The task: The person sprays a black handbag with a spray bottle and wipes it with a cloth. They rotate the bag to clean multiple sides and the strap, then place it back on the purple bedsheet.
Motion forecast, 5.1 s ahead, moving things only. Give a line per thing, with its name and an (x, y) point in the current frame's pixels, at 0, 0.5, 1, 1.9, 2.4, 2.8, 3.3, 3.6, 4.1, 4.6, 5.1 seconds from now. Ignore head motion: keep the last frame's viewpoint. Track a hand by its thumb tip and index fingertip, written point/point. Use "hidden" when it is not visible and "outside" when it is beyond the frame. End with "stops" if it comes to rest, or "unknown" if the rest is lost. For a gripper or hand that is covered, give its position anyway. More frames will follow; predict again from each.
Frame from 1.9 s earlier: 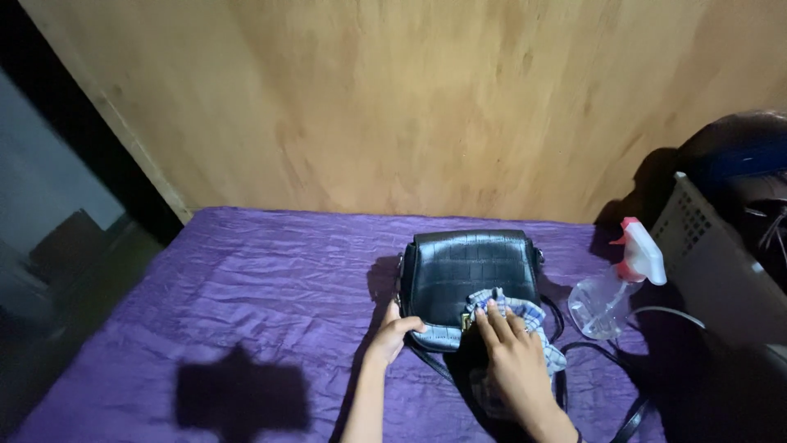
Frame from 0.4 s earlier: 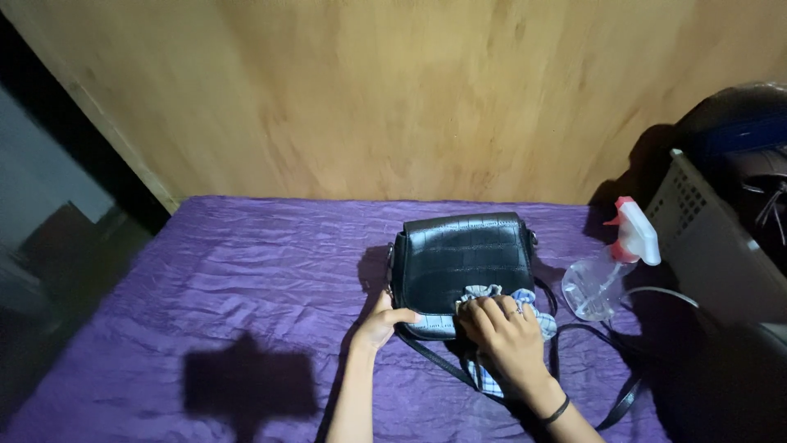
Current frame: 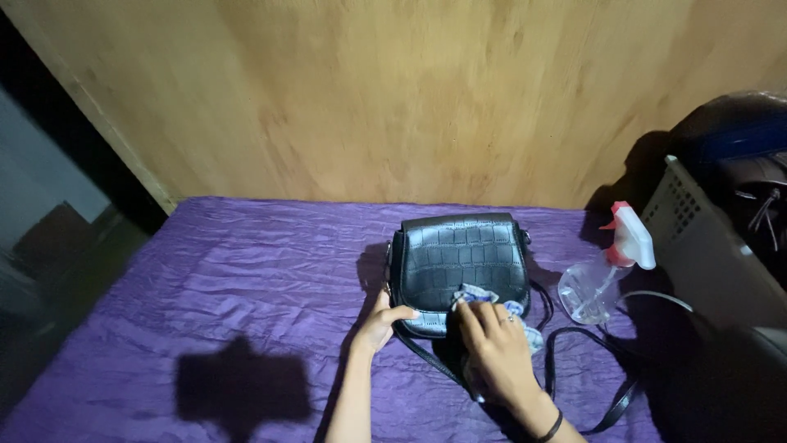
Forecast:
blue and white checkered cloth: (498, 320) (477, 340) (508, 351) (530, 355) (516, 356) (520, 351) (531, 365) (514, 360) (507, 328) (519, 346) (520, 329)
left hand: (418, 315)/(407, 268) (408, 288)/(407, 273) (409, 293)/(406, 275) (414, 298)/(410, 273) (412, 294)/(408, 272) (412, 296)/(410, 274) (409, 294)/(405, 270) (414, 299)/(406, 269) (421, 316)/(410, 276) stops
right hand: (465, 328)/(462, 303) (426, 347)/(413, 319) (460, 362)/(451, 331) (509, 356)/(497, 322) (506, 355)/(495, 318) (488, 358)/(479, 324) (569, 330)/(555, 293) (520, 348)/(512, 299) (466, 317)/(468, 310) (500, 315)/(495, 296) (505, 291)/(504, 296)

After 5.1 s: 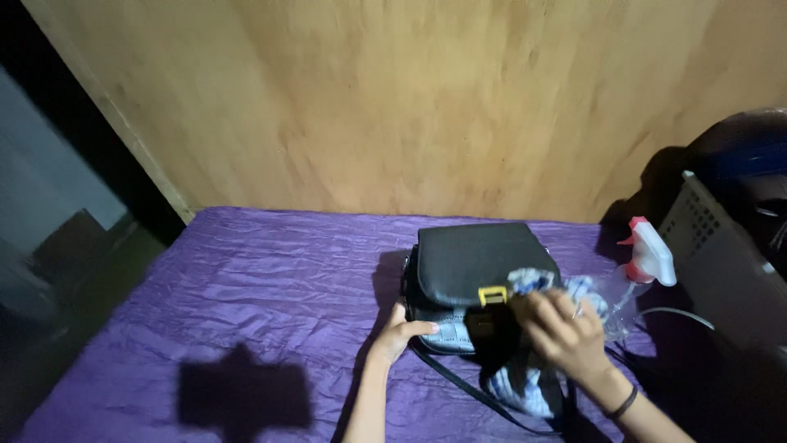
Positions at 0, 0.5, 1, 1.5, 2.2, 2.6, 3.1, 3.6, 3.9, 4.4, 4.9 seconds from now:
black leather handbag: (478, 288) (472, 297) (473, 298) (473, 298) (474, 297) (474, 298) (474, 298) (478, 303) (479, 306) (480, 307) (470, 308)
blue and white checkered cloth: (539, 345) (527, 288) (529, 312) (508, 293) (519, 309) (516, 317) (519, 312) (519, 331) (512, 344) (512, 346) (534, 334)
left hand: (436, 327)/(422, 286) (438, 334)/(428, 294) (437, 331)/(428, 290) (436, 332)/(424, 284) (434, 333)/(426, 288) (431, 334)/(426, 291) (431, 322)/(423, 283) (410, 291)/(425, 282) (418, 299)/(420, 290) (419, 299)/(420, 293) (429, 293)/(421, 278)
right hand: (523, 305)/(522, 310) (524, 213)/(523, 186) (518, 274)/(500, 244) (447, 294)/(428, 270) (439, 295)/(436, 265) (441, 325)/(430, 295) (438, 307)/(427, 273) (441, 316)/(429, 283) (426, 345)/(423, 321) (428, 341)/(424, 315) (534, 298)/(543, 266)

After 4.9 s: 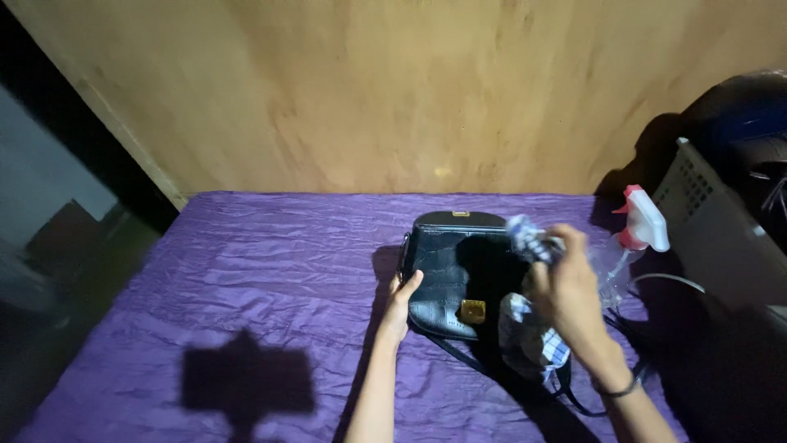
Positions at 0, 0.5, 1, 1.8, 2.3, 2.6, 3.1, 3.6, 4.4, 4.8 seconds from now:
blue and white checkered cloth: (532, 302) (485, 337) (488, 334) (490, 355) (495, 366) (552, 303) (508, 275) (515, 270) (517, 268) (514, 259)
left hand: (429, 267)/(420, 253) (418, 269)/(422, 261) (423, 274)/(421, 259) (414, 268)/(416, 256) (418, 271)/(419, 260) (432, 281)/(423, 261) (436, 294)/(427, 268) (435, 294)/(425, 268) (437, 288)/(425, 268) (436, 278)/(424, 262)
right hand: (532, 268)/(541, 236) (440, 329)/(437, 287) (435, 277)/(445, 243) (469, 362)/(446, 323) (485, 385)/(479, 341) (564, 299)/(595, 265) (462, 280)/(453, 245) (491, 254)/(481, 236) (456, 259)/(447, 239) (501, 271)/(494, 246)

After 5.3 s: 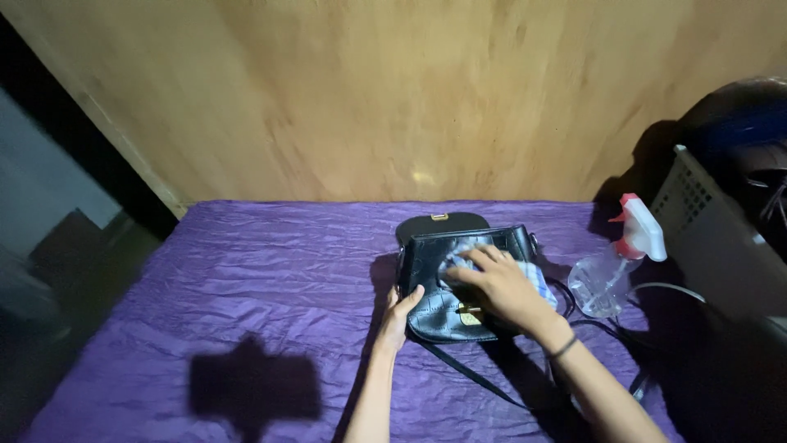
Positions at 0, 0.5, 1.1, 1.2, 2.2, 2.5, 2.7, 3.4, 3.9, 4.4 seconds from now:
blue and white checkered cloth: (507, 278) (523, 301) (546, 287) (539, 264) (551, 287) (554, 329) (555, 348) (512, 371) (467, 301) (483, 367)
left hand: (428, 283)/(418, 266) (424, 283)/(418, 271) (424, 293)/(419, 272) (424, 293)/(422, 273) (426, 289)/(421, 272) (424, 287)/(421, 271) (423, 285)/(423, 271) (422, 288)/(419, 271) (420, 275)/(421, 276) (421, 294)/(413, 284)
right hand: (468, 300)/(450, 276) (492, 310)/(488, 295) (519, 282)/(511, 263) (509, 260)/(509, 239) (518, 283)/(523, 255) (519, 327)/(524, 296) (521, 355)/(519, 321) (455, 360)/(449, 329) (429, 278)/(439, 247) (430, 359)/(416, 330)

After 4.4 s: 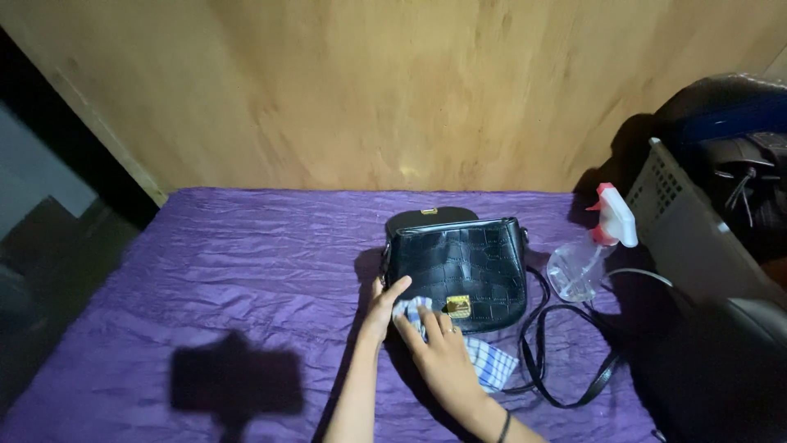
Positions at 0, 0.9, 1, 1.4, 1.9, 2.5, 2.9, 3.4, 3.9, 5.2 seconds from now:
black leather handbag: (456, 274) (453, 278) (454, 282) (455, 284) (469, 291) (459, 264) (466, 293) (469, 303) (465, 295) (463, 301)
blue and white checkered cloth: (465, 348) (511, 313) (516, 298) (488, 296) (477, 326) (477, 333) (566, 342) (522, 345) (517, 312) (530, 300)
left hand: (405, 279)/(398, 271) (411, 294)/(408, 262) (410, 298)/(409, 264) (396, 291)/(404, 266) (404, 239)/(410, 264) (406, 209)/(427, 214) (411, 239)/(444, 253) (419, 260)/(450, 281) (415, 265)/(455, 274) (407, 270)/(435, 268)
right hand: (414, 342)/(400, 313) (510, 317)/(489, 294) (523, 298)/(491, 269) (458, 269)/(451, 225) (473, 321)/(471, 274) (476, 323)/(469, 295) (568, 330)/(556, 297) (472, 366)/(436, 350) (527, 333)/(512, 287) (461, 262)/(469, 242)

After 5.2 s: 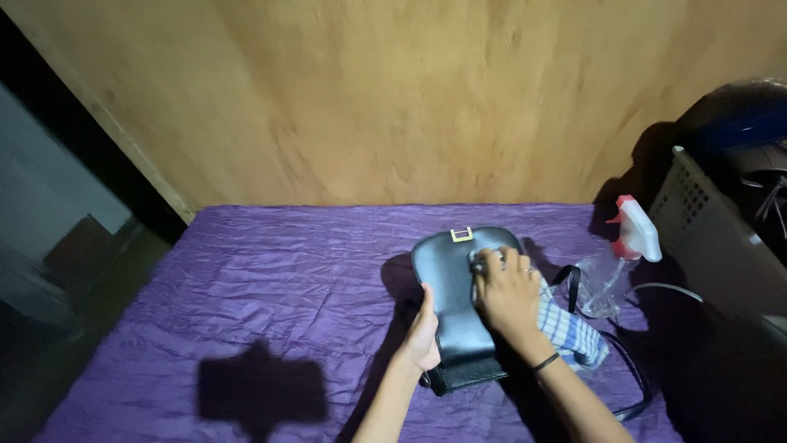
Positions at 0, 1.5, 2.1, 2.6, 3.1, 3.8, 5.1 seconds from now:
black leather handbag: (478, 315) (482, 313) (477, 317) (477, 313) (474, 316) (475, 313) (485, 284)
blue and white checkered cloth: (548, 315) (535, 336) (543, 290) (503, 313) (553, 290) (566, 327) (595, 332)
left hand: (422, 284)/(450, 281) (421, 295)/(440, 292) (432, 294)/(428, 285) (412, 296)/(433, 283) (421, 295)/(423, 292) (418, 293)/(432, 288) (434, 256)/(445, 257)
right hand: (476, 276)/(484, 255) (461, 335)/(452, 314) (495, 243)/(499, 235) (422, 307)/(414, 283) (491, 249)/(490, 233) (487, 322)/(485, 291) (594, 322)/(589, 289)

